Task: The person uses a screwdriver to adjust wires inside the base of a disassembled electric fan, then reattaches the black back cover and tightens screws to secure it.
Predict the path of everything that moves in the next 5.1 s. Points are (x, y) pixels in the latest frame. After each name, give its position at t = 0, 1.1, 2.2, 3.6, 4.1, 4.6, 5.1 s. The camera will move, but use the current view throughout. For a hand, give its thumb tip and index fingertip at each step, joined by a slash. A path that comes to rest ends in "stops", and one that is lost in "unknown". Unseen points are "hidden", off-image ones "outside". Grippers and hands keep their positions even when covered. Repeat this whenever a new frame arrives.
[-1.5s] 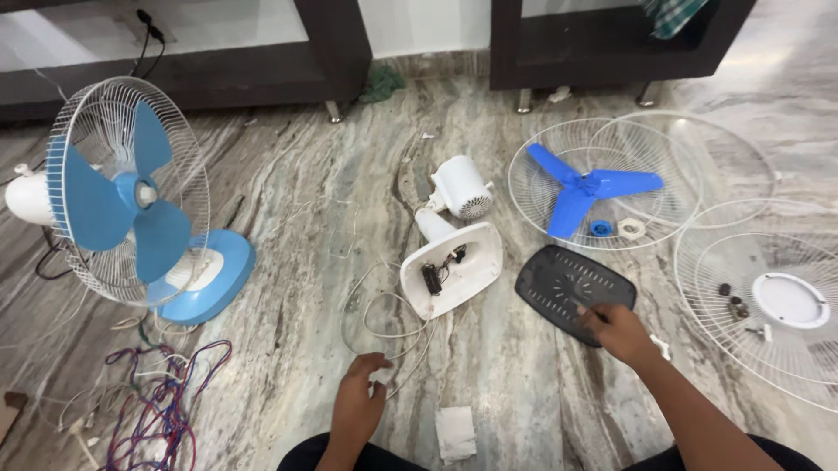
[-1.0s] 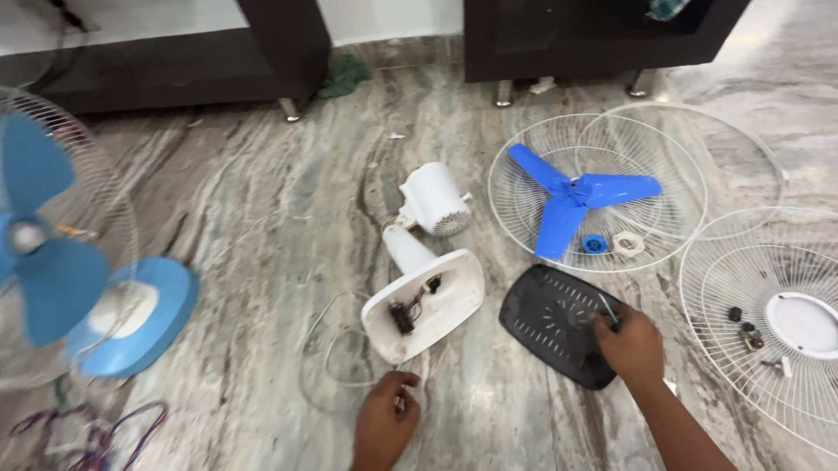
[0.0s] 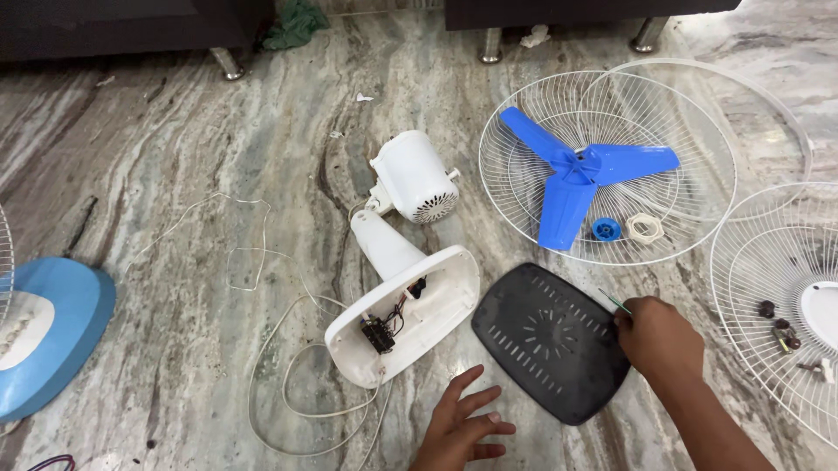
black vented base cover: (551, 341) (610, 279) (525, 350) (487, 352) (482, 352) (475, 351) (471, 351)
white fan body with motor: (399, 272) (431, 280) (404, 283) (411, 207) stops
green screwdriver: (618, 305) (695, 309) (609, 316) (595, 309) (603, 309) (594, 314) (574, 320)
left hand: (492, 417)/(476, 373) (392, 381)/(373, 348) (436, 452)/(421, 379) (490, 465)/(464, 394) (487, 464)/(460, 389) (482, 465)/(446, 387) (482, 464)/(449, 389)
right hand: (619, 319)/(625, 318) (649, 297)/(684, 313) (576, 310)/(564, 320) (560, 298)/(552, 279) (556, 302)/(555, 277) (550, 309)/(547, 281) (536, 321)/(541, 279)

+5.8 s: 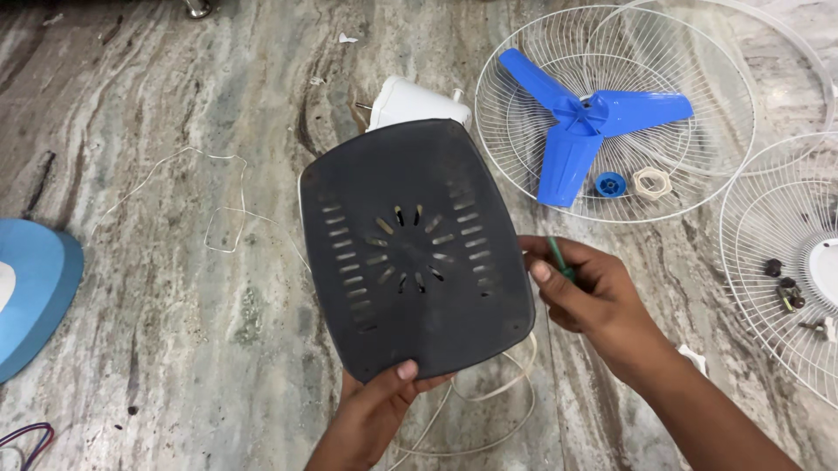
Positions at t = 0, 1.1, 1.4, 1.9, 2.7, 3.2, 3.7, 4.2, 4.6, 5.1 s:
black vented base cover: (415, 250) (425, 247) (429, 248) (435, 237) (420, 236) (411, 230) (399, 231) (376, 223) (391, 227) (424, 247)
green screwdriver: (559, 258) (559, 266) (558, 266) (553, 263) (543, 275) (539, 290) (541, 281) (541, 309) (505, 305) (556, 332)
left hand: (408, 357)/(397, 308) (427, 368)/(396, 305) (430, 362)/(406, 305) (410, 341)/(399, 300) (387, 325)/(399, 304) (380, 323)/(392, 299) (375, 322)/(387, 295) (353, 316)/(367, 291) (370, 320)/(378, 295) (397, 331)/(395, 306)
right hand: (538, 265)/(513, 248) (528, 275)/(512, 264) (526, 277)/(512, 268) (528, 271)/(508, 264) (513, 284)/(505, 282) (498, 310)/(497, 300) (502, 294)/(509, 268) (524, 320)/(520, 294) (520, 328)/(521, 317) (538, 342)/(519, 312)

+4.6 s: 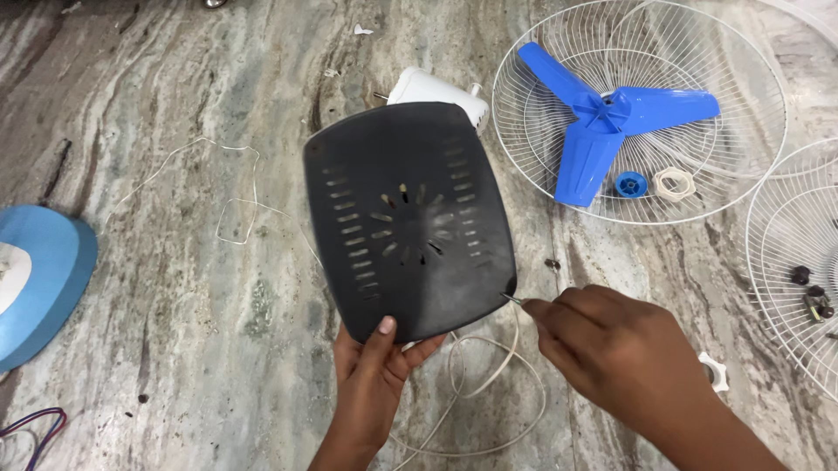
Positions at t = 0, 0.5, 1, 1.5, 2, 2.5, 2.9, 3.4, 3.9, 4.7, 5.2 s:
black vented base cover: (410, 222) (442, 242) (428, 240) (415, 230) (418, 230) (418, 230) (417, 231) (403, 219) (400, 215) (392, 196) (398, 196)
white fan body with motor: (435, 92) (439, 109) (443, 109) (445, 103) (444, 101) (443, 104) (441, 103) (439, 91) (439, 95) (462, 103) (467, 109)
green screwdriver: (526, 305) (577, 334) (649, 265) (801, 198) (831, 252) (807, 253) outside (661, 234) (594, 259) (577, 272) (553, 319)
black rubber foot with screw: (799, 275) (799, 275) (799, 275) (795, 272) (792, 270) (748, 260) (700, 248) (610, 227) (520, 257) (499, 255) (480, 263)
left hand: (388, 316)/(395, 290) (414, 327)/(411, 301) (404, 319)/(401, 290) (394, 311)/(392, 283) (394, 308)/(394, 283) (394, 310)/(392, 285) (394, 310)/(393, 280) (383, 304)/(384, 276) (383, 301)/(386, 274) (371, 298)/(382, 273) (373, 299)/(382, 271)
right hand: (541, 328)/(543, 318) (558, 343)/(539, 311) (624, 277)/(626, 257) (779, 203)/(767, 204) (791, 261)/(805, 270) (775, 272)/(794, 271) (796, 235)/(805, 240) (629, 230)/(610, 237) (536, 266)/(531, 257) (523, 265)/(522, 256) (509, 281)/(514, 270)

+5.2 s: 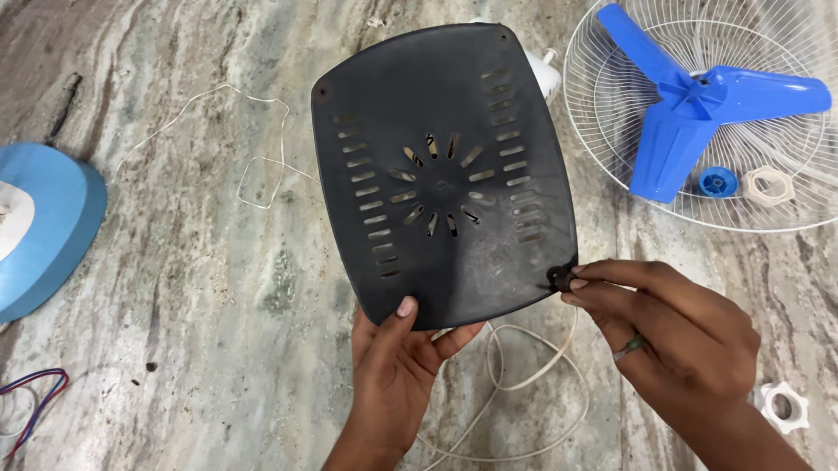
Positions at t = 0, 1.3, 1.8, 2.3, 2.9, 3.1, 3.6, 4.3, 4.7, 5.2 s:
black vented base cover: (444, 178) (448, 180) (452, 184) (449, 183) (457, 202) (456, 221) (467, 184) (438, 184) (442, 192) (448, 214)
white fan body with motor: (542, 76) (543, 72) (477, 25) (483, 28) (490, 50) (491, 64) (450, 45) (355, 143) (309, 191) (318, 226)
green screwdriver: (631, 347) (607, 358) (591, 357) (662, 342) (632, 266) (611, 283) (612, 291) (556, 298) (534, 366) (498, 359)
black rubber foot with screw: (562, 279) (546, 282) (547, 283) (472, 374) (472, 374) (472, 374) (472, 374) (472, 374) (472, 374) (441, 363)
left hand: (407, 296)/(417, 263) (412, 299)/(425, 271) (414, 301)/(423, 271) (404, 297)/(412, 267) (364, 283)/(356, 258) (352, 286)/(347, 251) (413, 308)/(360, 231) (418, 299)/(332, 226) (424, 306)/(335, 233) (431, 309)/(343, 237)
right hand: (575, 294)/(585, 282) (563, 293)/(578, 286) (564, 299)/(568, 286) (569, 310)/(590, 274) (581, 266)/(555, 257) (551, 291)/(537, 280) (556, 282)/(540, 279) (558, 326)/(540, 286) (513, 373)/(503, 345) (503, 378)/(499, 356)

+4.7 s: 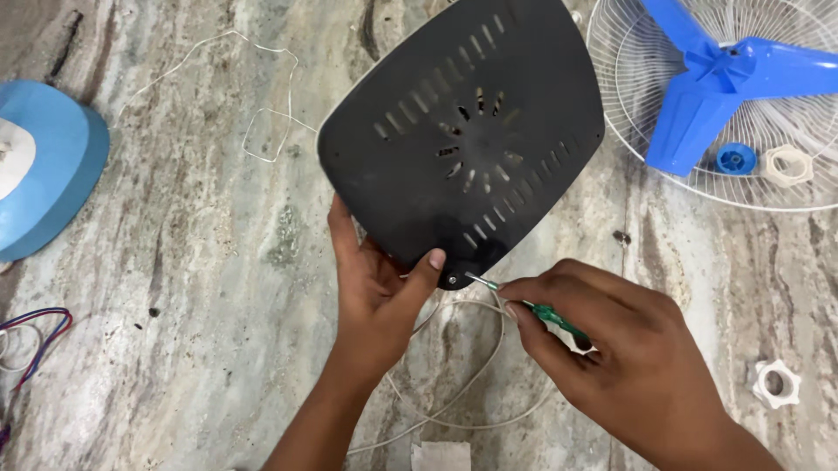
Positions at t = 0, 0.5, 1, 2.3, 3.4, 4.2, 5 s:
black vented base cover: (462, 136) (466, 161) (474, 162) (490, 162) (488, 147) stops
white fan body with motor: (325, 126) (332, 163) (343, 165) (378, 138) (378, 123) stops
green screwdriver: (543, 315) (507, 307) (488, 295) stops
left hand: (435, 253)/(349, 174) (442, 257)/(356, 179) (447, 262)/(363, 183) (454, 265)/(386, 182) (450, 261)/(378, 181) stops
right hand: (521, 321)/(514, 293) (510, 326)/(507, 304) (512, 328)/(509, 307) (502, 329)/(498, 311) (509, 323)/(513, 309) stops

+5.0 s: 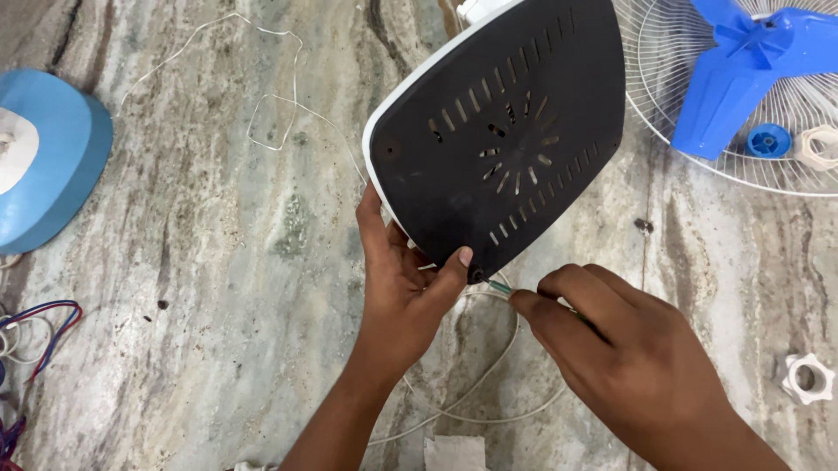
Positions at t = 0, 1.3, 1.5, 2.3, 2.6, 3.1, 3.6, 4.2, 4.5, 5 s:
black vented base cover: (499, 133) (493, 118) stops
white fan body with motor: (384, 107) outside outside outside outside outside outside outside stops
green screwdriver: (501, 288) (506, 280) (511, 280) (516, 288) (518, 291) (511, 291) (527, 300) (512, 289) (525, 293) (516, 296)
left hand: (461, 249)/(381, 168) (453, 238)/(393, 173) (452, 239)/(394, 174) (453, 237)/(393, 176) (453, 238)/(392, 174) (452, 238)/(396, 176) (452, 240)/(394, 175) stops
right hand: (531, 322)/(531, 309) (530, 318)/(537, 290) (529, 315)/(537, 289) (529, 318)/(530, 285) (527, 317)/(531, 285) (521, 321)/(529, 291) (523, 324)/(534, 271) (528, 317)/(534, 289) (530, 315)/(542, 280) (534, 326)/(544, 308)

